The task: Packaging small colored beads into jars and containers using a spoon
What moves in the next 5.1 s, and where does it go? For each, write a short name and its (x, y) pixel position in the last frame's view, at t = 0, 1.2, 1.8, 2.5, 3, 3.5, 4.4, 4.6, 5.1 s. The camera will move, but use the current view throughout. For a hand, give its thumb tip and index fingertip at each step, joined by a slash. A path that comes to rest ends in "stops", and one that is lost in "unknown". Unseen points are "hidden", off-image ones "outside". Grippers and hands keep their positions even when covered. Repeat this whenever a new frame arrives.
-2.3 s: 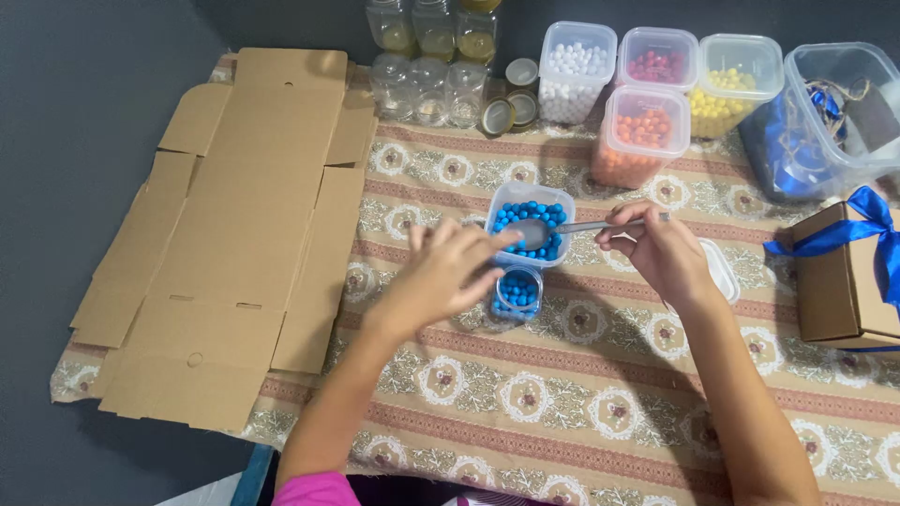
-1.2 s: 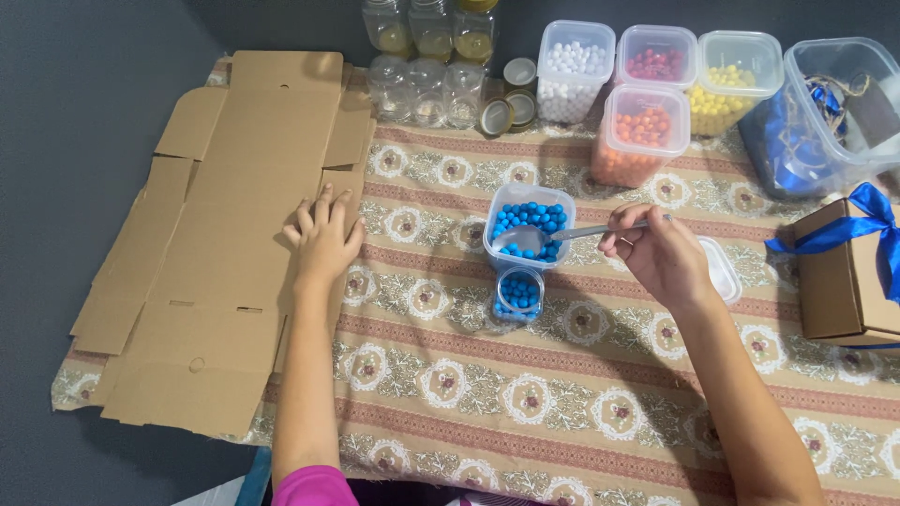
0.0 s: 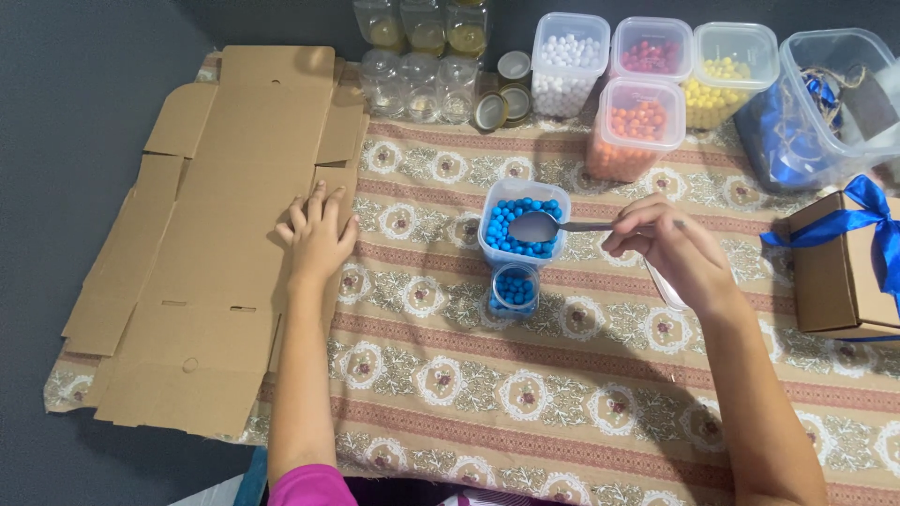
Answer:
metal spoon: (584, 226) (573, 224) (573, 260) (562, 232) (566, 230) (578, 228) (569, 241) (569, 238) (580, 223)
right hand: (663, 225)/(621, 231) (665, 201)/(628, 213) (660, 237)/(627, 259) (631, 225)/(595, 238) (650, 207)/(618, 223) (678, 202)/(652, 221) (645, 224)/(608, 242) (646, 218)/(611, 237) (673, 200)/(642, 213)

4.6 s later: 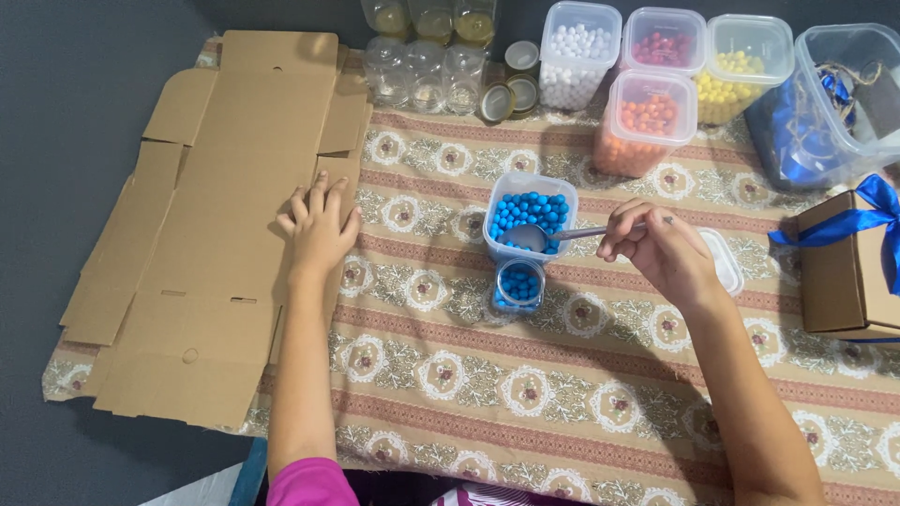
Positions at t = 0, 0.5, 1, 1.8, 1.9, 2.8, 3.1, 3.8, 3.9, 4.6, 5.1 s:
metal spoon: (575, 233) (586, 218) (576, 224) (571, 230) (573, 225) (584, 230) (581, 251) (562, 240) (561, 238) (572, 225) (587, 218)
right hand: (654, 214)/(618, 233) (683, 196)/(650, 209) (656, 210)/(621, 225) (657, 212)/(621, 229) (662, 204)/(628, 219) (693, 198)/(660, 218) (672, 215)/(637, 240) (630, 241)/(592, 258) (630, 238)/(594, 255) (661, 202)/(633, 217) (693, 194)/(664, 208)

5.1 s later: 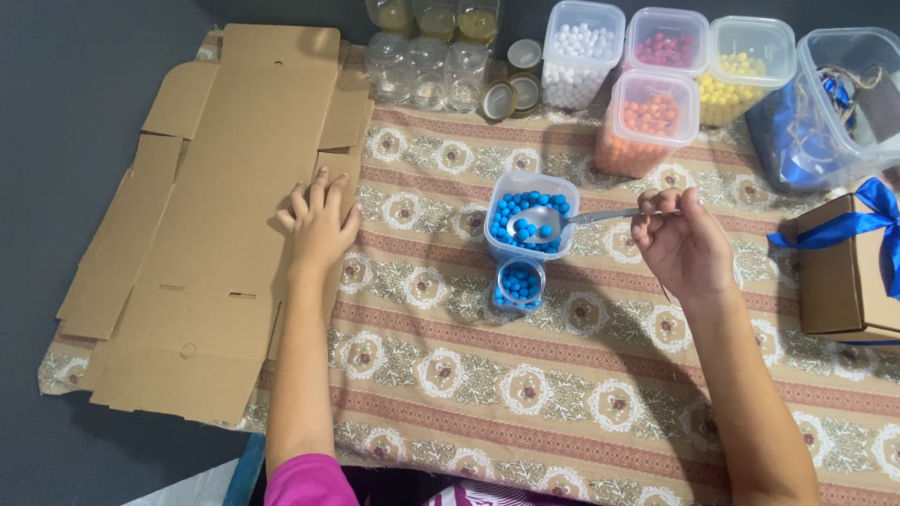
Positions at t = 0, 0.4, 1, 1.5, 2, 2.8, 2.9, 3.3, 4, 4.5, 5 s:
metal spoon: (588, 216) (585, 231) (587, 216) (565, 237) (579, 217) (584, 236) (584, 238) (583, 242) (563, 234) (568, 231) (574, 221)
right hand: (694, 194)/(664, 208) (692, 203)/(671, 224) (692, 201)/(657, 215) (637, 228)/(600, 244) (677, 200)/(643, 212) (694, 202)/(659, 223) (688, 206)/(660, 228) (690, 217)/(661, 240) (632, 233)/(593, 248) (653, 213)/(620, 231) (666, 199)/(638, 211)

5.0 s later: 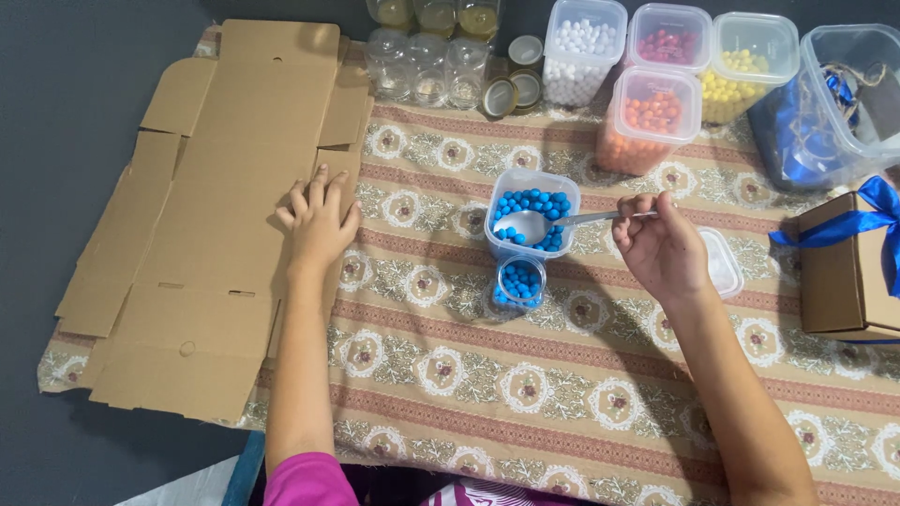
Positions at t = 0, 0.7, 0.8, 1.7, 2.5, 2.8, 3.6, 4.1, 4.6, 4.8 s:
metal spoon: (575, 219) (581, 258) (582, 252) (568, 231) (588, 213) (589, 219) (582, 235) (587, 208) (566, 245) (572, 238)
right hand: (668, 197)/(639, 209) (673, 241)/(639, 266) (682, 240)/(644, 264) (655, 215)/(617, 234) (693, 194)/(659, 206) (700, 195)/(667, 210) (697, 204)/(662, 224) (695, 201)/(655, 211) (630, 248)/(588, 263) (648, 233)/(605, 250)

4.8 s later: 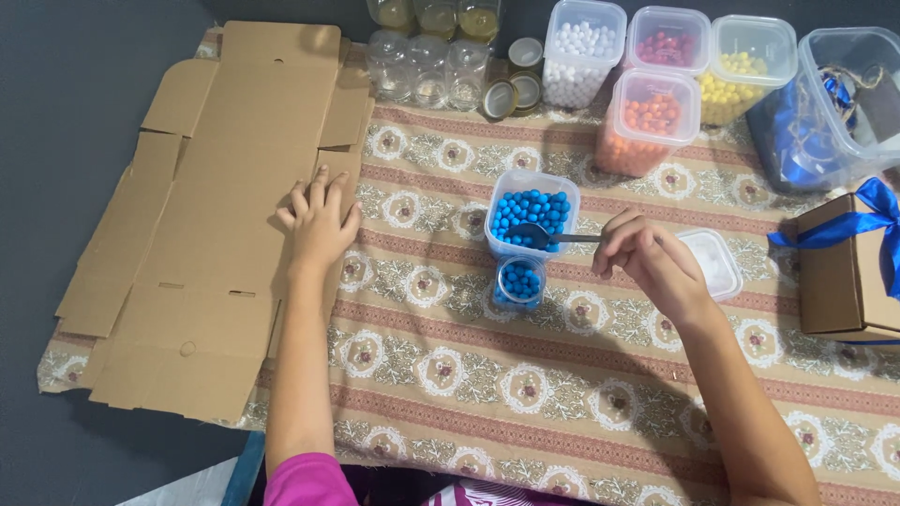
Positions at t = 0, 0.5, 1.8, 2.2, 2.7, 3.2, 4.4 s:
metal spoon: (572, 238) (580, 219) (612, 245) (608, 217) (567, 231) (564, 236) (615, 222)
right hand: (648, 232)/(605, 250) (682, 200)/(649, 213) (717, 230)/(676, 251) (696, 224)/(654, 228) (648, 225)/(609, 236) (641, 225)/(601, 238) (739, 201)/(698, 209)

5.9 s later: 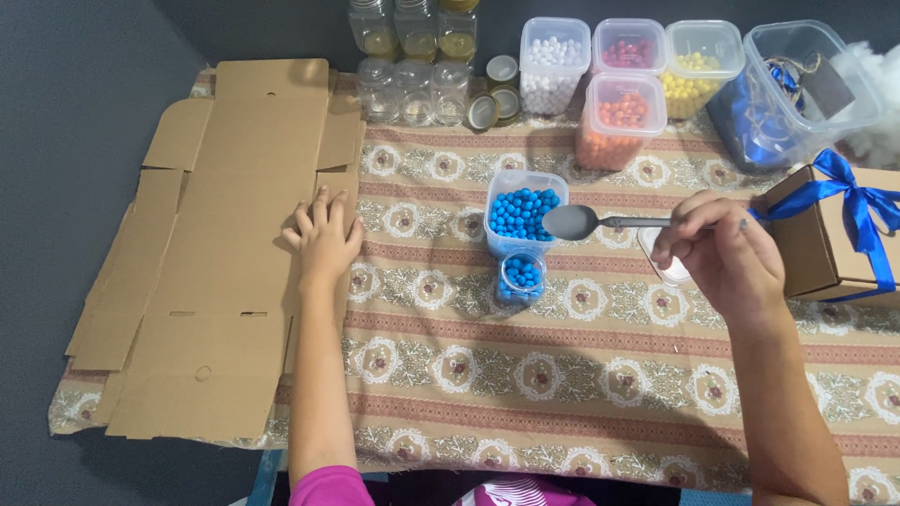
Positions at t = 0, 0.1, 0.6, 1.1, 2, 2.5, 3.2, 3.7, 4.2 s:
metal spoon: (629, 222) (614, 216) (572, 205) (560, 210) (560, 220) (575, 208) (619, 228) (631, 235) (627, 220)
right hand: (727, 222)/(684, 233) (683, 232)/(644, 239) (632, 196)/(595, 207) (628, 197)/(591, 196) (629, 200)/(591, 202) (667, 187)/(633, 185) (721, 202)/(683, 213) (729, 215)/(685, 227) (728, 209)/(684, 216)

